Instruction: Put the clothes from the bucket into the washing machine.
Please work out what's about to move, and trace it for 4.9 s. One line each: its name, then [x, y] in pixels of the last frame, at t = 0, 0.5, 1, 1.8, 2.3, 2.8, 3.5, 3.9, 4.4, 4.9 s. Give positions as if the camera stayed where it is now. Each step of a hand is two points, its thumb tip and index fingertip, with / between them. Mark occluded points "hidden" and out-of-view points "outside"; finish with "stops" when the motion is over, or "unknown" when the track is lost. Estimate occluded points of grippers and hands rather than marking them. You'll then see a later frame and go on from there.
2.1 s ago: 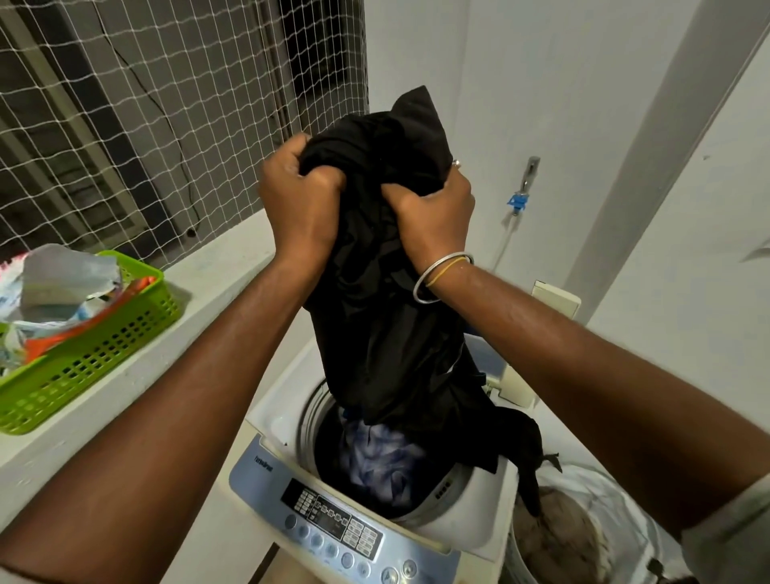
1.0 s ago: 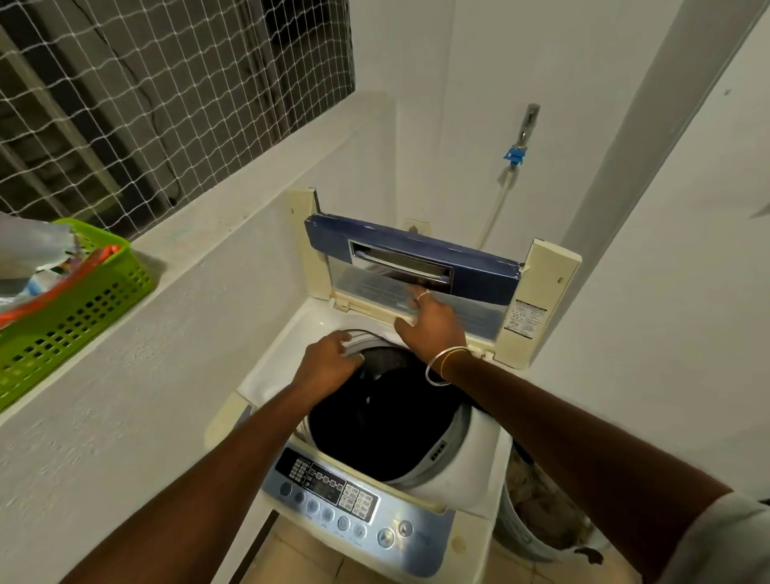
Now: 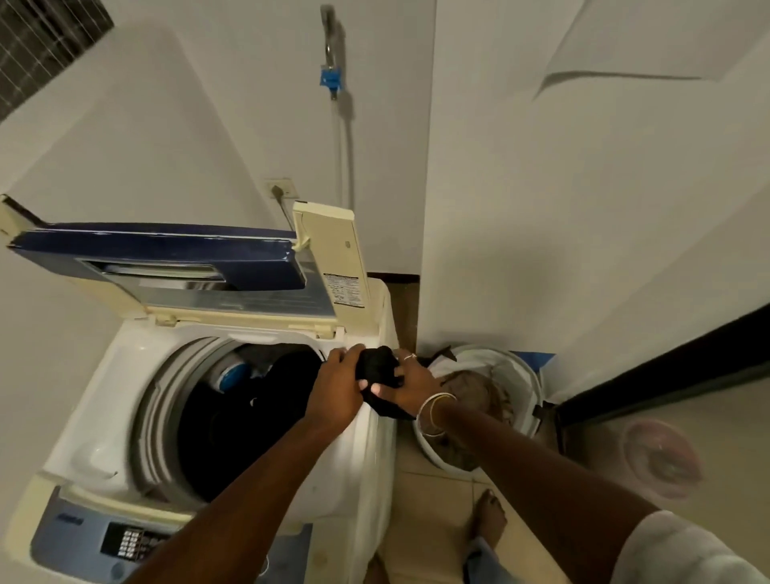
bundle of black clothes: [271, 409] [242, 427] [260, 434] stops
tan bedsheet: [472, 403] [472, 403] [472, 403] [472, 403] [472, 403] [459, 417] [467, 413] [488, 386] [501, 380] [516, 342]
left hand: [362, 382]/[364, 352] [261, 378]/[264, 371] [190, 402]/[188, 380] [468, 354]/[470, 354] [469, 405]/[459, 399] [453, 439]/[438, 394] [458, 408]/[452, 399] [475, 374]/[476, 376] [509, 354]/[501, 345] [481, 341]/[457, 259]
right hand: [372, 389]/[388, 361] [285, 372]/[285, 365] [229, 408]/[254, 367] [477, 366]/[481, 367] [478, 403]/[484, 395] [471, 436]/[461, 394] [480, 400]/[481, 402] [500, 384]/[505, 373] [484, 371]/[512, 338] [536, 260]/[569, 238]

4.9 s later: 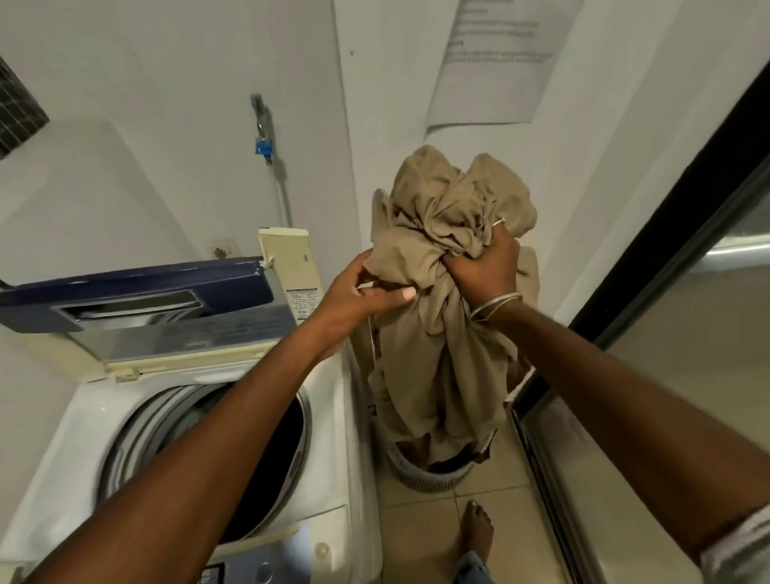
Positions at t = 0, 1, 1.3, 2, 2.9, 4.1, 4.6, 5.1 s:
tan bedsheet: [443, 301] [224, 313] [172, 350] [253, 419] [261, 438] [206, 412] [143, 403] [124, 427]
left hand: [415, 295]/[389, 249] [224, 322]/[147, 279] [175, 346]/[114, 329] [182, 470]/[164, 448] [303, 481]/[301, 390] [137, 360]/[144, 351] [51, 363]/[28, 336] [60, 412]/[60, 398]
right hand: [441, 238]/[458, 220] [174, 233]/[189, 196] [88, 290]/[104, 253] [181, 453]/[196, 399] [289, 436]/[320, 359] [187, 335]/[181, 317] [85, 308]/[55, 286] outside

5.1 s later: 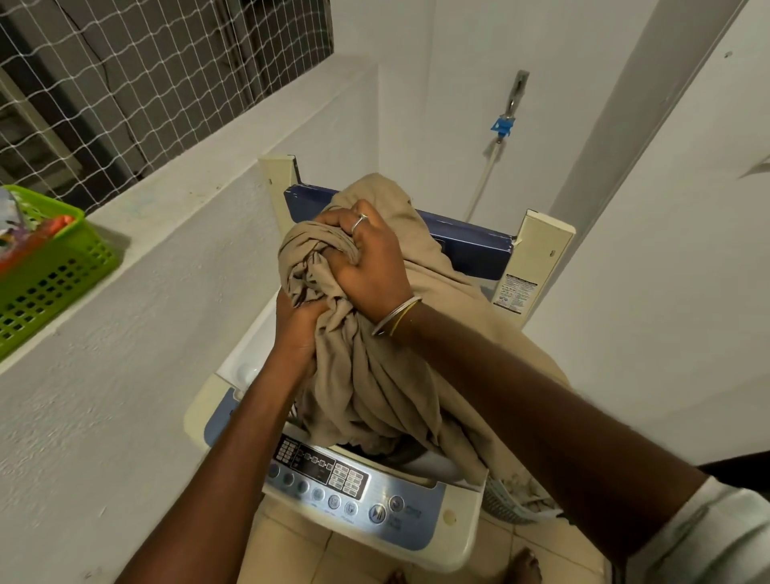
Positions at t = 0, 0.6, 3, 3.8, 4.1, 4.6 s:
tan bedsheet: [385, 337] [396, 378] [363, 380] [354, 389] stops
left hand: [333, 300]/[320, 287] [368, 347]/[324, 341] [384, 403]/[380, 392] [579, 367]/[583, 362] [574, 403]/[575, 396] [526, 454]/[519, 438]
right hand: [331, 247]/[320, 223] [401, 420]/[412, 366] [397, 376]/[402, 376] [572, 375]/[572, 379] [578, 405]/[579, 407] [541, 464]/[553, 445]

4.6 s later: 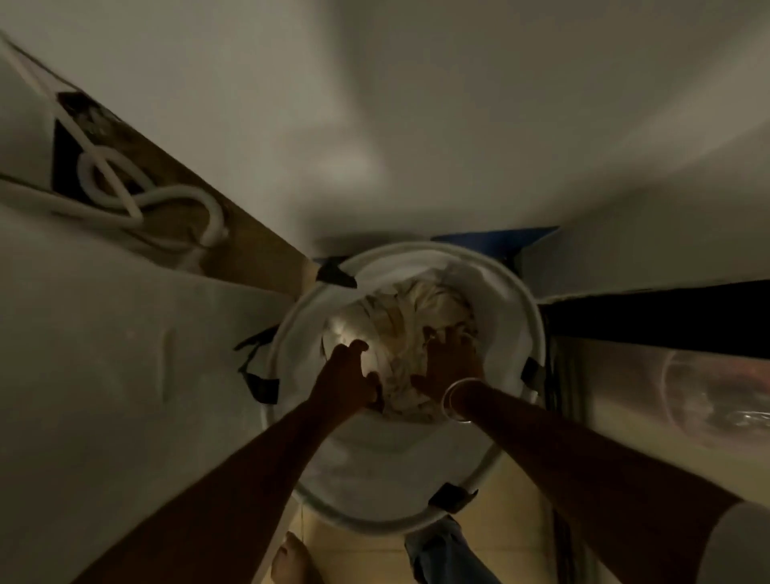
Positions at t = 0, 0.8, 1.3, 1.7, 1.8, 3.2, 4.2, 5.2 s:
cream patterned sheet: [403, 343] [402, 359] [394, 469] outside outside hidden hidden hidden
white laundry hamper: [404, 385] [404, 385] [366, 485] outside stops
left hand: [378, 372]/[366, 342] [375, 359]/[367, 363] [338, 396]/[340, 384] unknown
right hand: [410, 375]/[430, 323] [423, 349]/[421, 329] [399, 426]/[407, 391] outside unknown

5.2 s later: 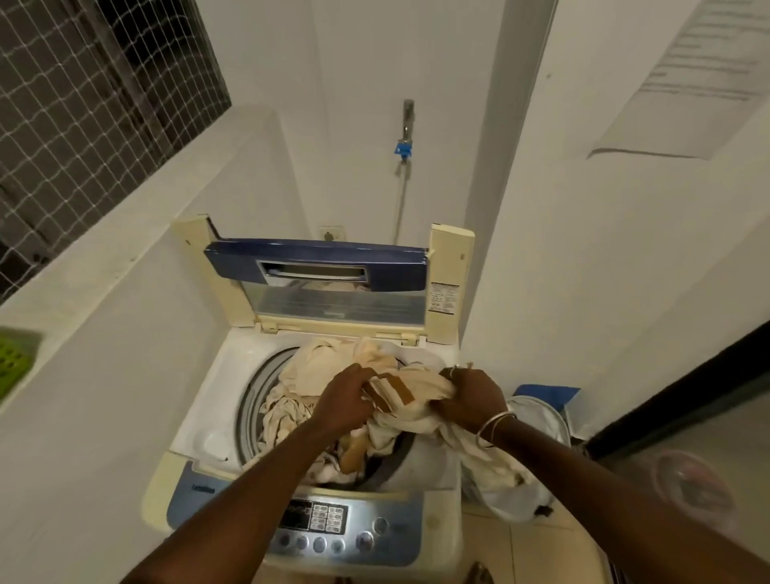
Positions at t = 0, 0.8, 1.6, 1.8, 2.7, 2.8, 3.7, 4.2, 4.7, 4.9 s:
cream patterned sheet: [361, 407] [320, 413] [338, 434] [338, 440] [340, 442] [341, 435] [321, 423] [323, 420] [318, 431] [318, 431]
left hand: [376, 404]/[382, 381] [280, 415]/[270, 378] [317, 442]/[301, 429] [318, 446]/[310, 424] [315, 454]/[316, 433] [314, 453]/[317, 424] [302, 415]/[299, 399] [313, 413]/[310, 401] [316, 376]/[320, 380] [314, 366]/[323, 369]
right hand: [430, 399]/[435, 383] [329, 371]/[352, 375] unknown

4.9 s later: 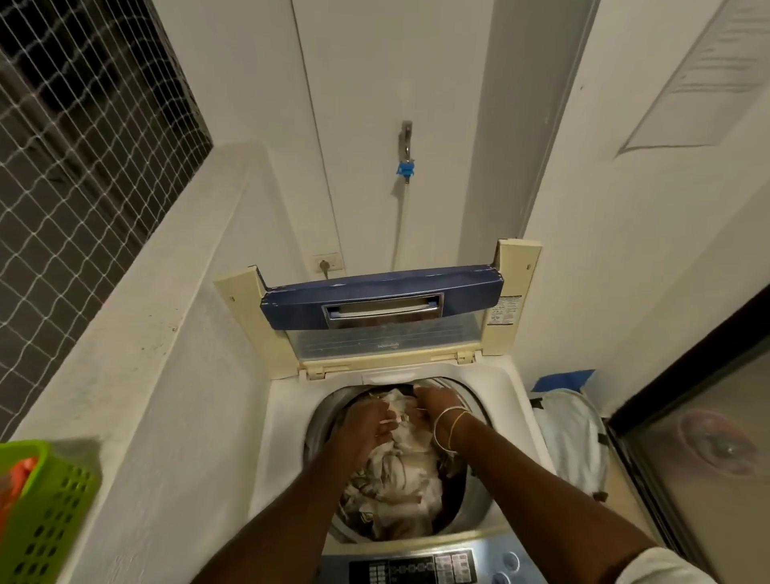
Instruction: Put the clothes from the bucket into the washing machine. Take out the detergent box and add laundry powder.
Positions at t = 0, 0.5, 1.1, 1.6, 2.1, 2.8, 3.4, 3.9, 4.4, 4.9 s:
white detergent drawer: [390, 376] [388, 377] [390, 377] [393, 383] [393, 389] [403, 407] [361, 393] [191, 362] [117, 383] [108, 383]
left hand: [385, 406]/[394, 407] [367, 385]/[378, 381] [371, 376]/[380, 382] [373, 394]/[383, 395] [366, 388]/[381, 398] [383, 435]/[378, 415] [336, 437]/[325, 414] [206, 438]/[151, 420] [177, 415]/[97, 425] [150, 412]/[90, 427]
right hand: [417, 396]/[412, 395] [413, 384]/[405, 381] [415, 370]/[403, 378] [421, 380]/[408, 390] [423, 376]/[413, 392] [442, 414]/[424, 414] [406, 390]/[393, 383] [237, 339]/[229, 327] [124, 337]/[135, 338] [102, 344]/[139, 328]

